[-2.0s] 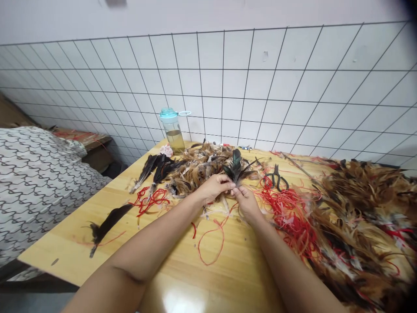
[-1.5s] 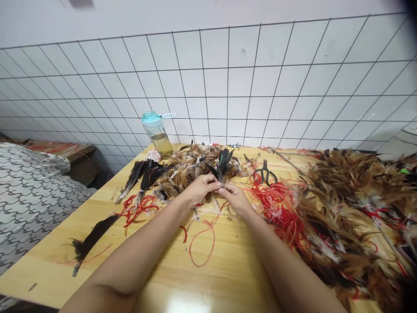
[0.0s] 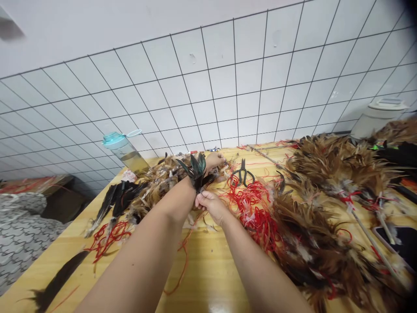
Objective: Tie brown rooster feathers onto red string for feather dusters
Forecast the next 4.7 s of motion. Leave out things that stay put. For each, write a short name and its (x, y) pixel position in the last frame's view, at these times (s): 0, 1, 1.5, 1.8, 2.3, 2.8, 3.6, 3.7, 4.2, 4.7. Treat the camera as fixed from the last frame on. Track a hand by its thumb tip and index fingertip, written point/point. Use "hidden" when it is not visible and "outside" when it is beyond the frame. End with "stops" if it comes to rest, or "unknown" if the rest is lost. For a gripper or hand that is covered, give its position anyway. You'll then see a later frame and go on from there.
dark green-black feather bunch: (197, 174) (217, 171) (210, 172) (210, 175) (205, 175) (204, 175) (209, 171) (208, 172) (196, 175) (207, 172)
right hand: (194, 195)/(196, 206) (207, 184)/(208, 190) (201, 188)/(204, 189) (202, 188)/(204, 188) (201, 191)/(204, 191) (197, 191)/(202, 195) (201, 189)/(206, 193) (201, 188)/(206, 193) (193, 193)/(197, 200) (199, 190)/(203, 195)

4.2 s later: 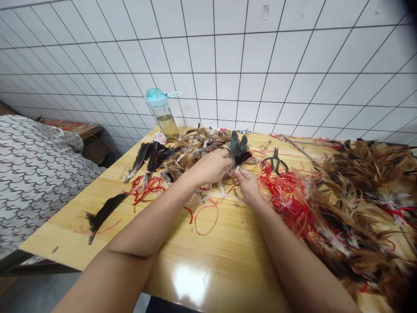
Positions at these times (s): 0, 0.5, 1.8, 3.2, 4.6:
dark green-black feather bunch: (238, 151) (248, 151) (252, 148) (230, 153) (202, 167)
short red string: (190, 214) (190, 214) (190, 214) (184, 206) (203, 189)
left hand: (227, 166)/(227, 171) (236, 161)/(236, 160) (235, 163)/(239, 166) (178, 197)/(182, 199) (200, 191)/(203, 192)
right hand: (232, 168)/(232, 176) (237, 166)/(238, 173) (244, 166)/(242, 173) (228, 176)/(227, 183) (218, 185)/(217, 192)

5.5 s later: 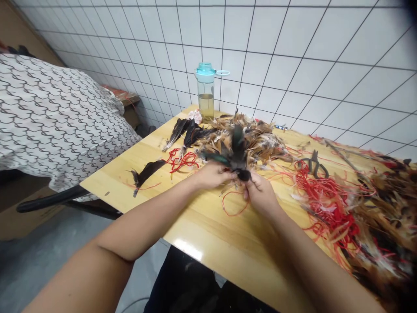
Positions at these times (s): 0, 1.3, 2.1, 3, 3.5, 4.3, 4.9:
dark green-black feather bunch: (236, 153) (242, 153) (239, 154) (239, 158) (239, 157) (242, 161) (247, 162)
short red string: hidden (243, 175) (240, 177) (239, 182) (236, 181) (240, 186) (238, 186)

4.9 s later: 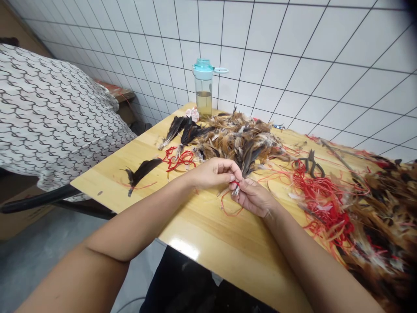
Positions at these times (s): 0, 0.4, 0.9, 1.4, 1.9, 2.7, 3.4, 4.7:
dark green-black feather bunch: (246, 162) (245, 160) (243, 151) (234, 152) (238, 150) (240, 154) (237, 160) (236, 162)
short red string: (236, 185) (242, 194) (243, 184) (244, 186) (239, 174) (240, 175) (234, 174) (236, 179)
left hand: (240, 181)/(239, 180) (243, 178)/(240, 179) (240, 185)/(247, 183) (240, 184)/(243, 185) (242, 178)/(240, 169) (242, 176)/(238, 173) (236, 177)/(237, 176) (237, 172)/(231, 168)
right hand: (237, 182)/(233, 182) (243, 182)/(238, 189) (238, 178)/(238, 178) (238, 176)/(237, 179) (241, 173)/(240, 177) (242, 173)/(242, 178) (237, 180)/(234, 181) (236, 182)/(235, 182)

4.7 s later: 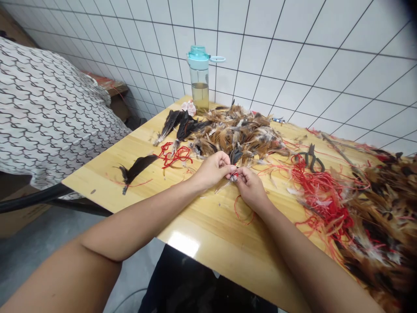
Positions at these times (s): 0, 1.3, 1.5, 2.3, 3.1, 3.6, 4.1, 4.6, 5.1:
left hand: (235, 167)/(230, 164) (232, 175)/(233, 171) (234, 173)/(235, 167) (235, 175)/(235, 172) (234, 171)/(239, 171) (233, 170)/(237, 173) (235, 172)/(235, 174) (234, 174)/(234, 176) (229, 172)/(230, 174)
right hand: (235, 178)/(233, 178) (236, 177)/(234, 177) (238, 176)/(235, 175) (239, 176)/(237, 177) (237, 173)/(235, 172) (238, 173)/(235, 176) (239, 174)/(235, 175) (239, 176)/(239, 177) (242, 177)/(242, 180)

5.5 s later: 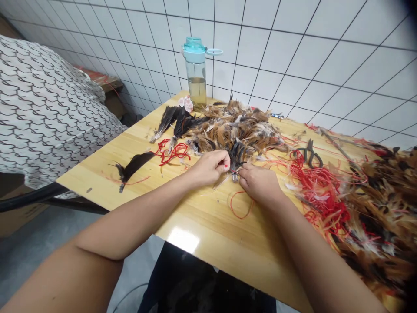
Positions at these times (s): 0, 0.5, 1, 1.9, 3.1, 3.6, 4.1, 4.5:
dark green-black feather bunch: (237, 158) (237, 154) (235, 140) (126, 157) (157, 119) (159, 122) stops
tied black feather bundle: (134, 166) (134, 166) (134, 166) (139, 161) (161, 122) (165, 123) stops
short red string: (233, 173) (234, 170) (231, 164) (120, 181) hidden hidden hidden hidden
left hand: (225, 168)/(226, 170) (231, 169)/(229, 170) (231, 168)/(228, 162) (124, 182)/(117, 180) (154, 117)/(155, 116) (189, 140)/(192, 140) (202, 132)/(196, 140) (224, 138)/(218, 143)
right hand: (242, 176)/(242, 180) (243, 173)/(244, 176) (237, 172)/(237, 170) (241, 169)/(242, 167) (248, 168)/(249, 169) (247, 168)/(248, 171) stops

